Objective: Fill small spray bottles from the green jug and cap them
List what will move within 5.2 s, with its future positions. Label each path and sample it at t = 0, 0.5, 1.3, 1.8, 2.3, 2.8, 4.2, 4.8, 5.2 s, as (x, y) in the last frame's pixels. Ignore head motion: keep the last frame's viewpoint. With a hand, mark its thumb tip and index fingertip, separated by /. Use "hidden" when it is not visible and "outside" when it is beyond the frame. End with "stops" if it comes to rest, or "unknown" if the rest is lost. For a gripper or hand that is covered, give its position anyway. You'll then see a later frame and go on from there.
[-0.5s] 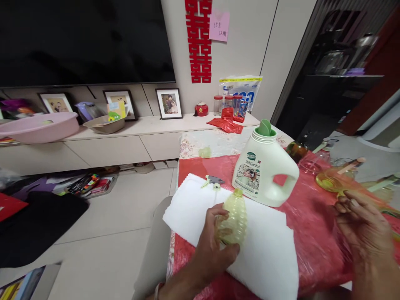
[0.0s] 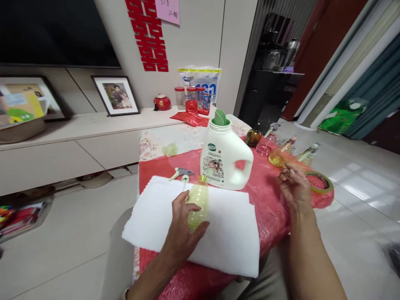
ribbed yellow bottle without cap: (198, 204) (201, 203) (201, 205) (200, 204) (199, 205) (198, 207) (211, 214) (198, 206) (201, 211)
left hand: (202, 219)/(198, 209) (201, 208)/(192, 190) (199, 208)/(191, 192) (197, 207)/(191, 192) (196, 207)/(190, 191) (199, 209)/(192, 193) (213, 227)/(203, 193) (201, 220)/(189, 190) (202, 230)/(195, 195)
right hand: (289, 170)/(287, 166) (303, 169)/(294, 169) (258, 250)/(259, 220) (298, 210)/(292, 197) (256, 217)/(257, 206) (260, 214)/(254, 208) (248, 225)/(247, 212) (247, 206)/(247, 201) (239, 168)/(240, 161)

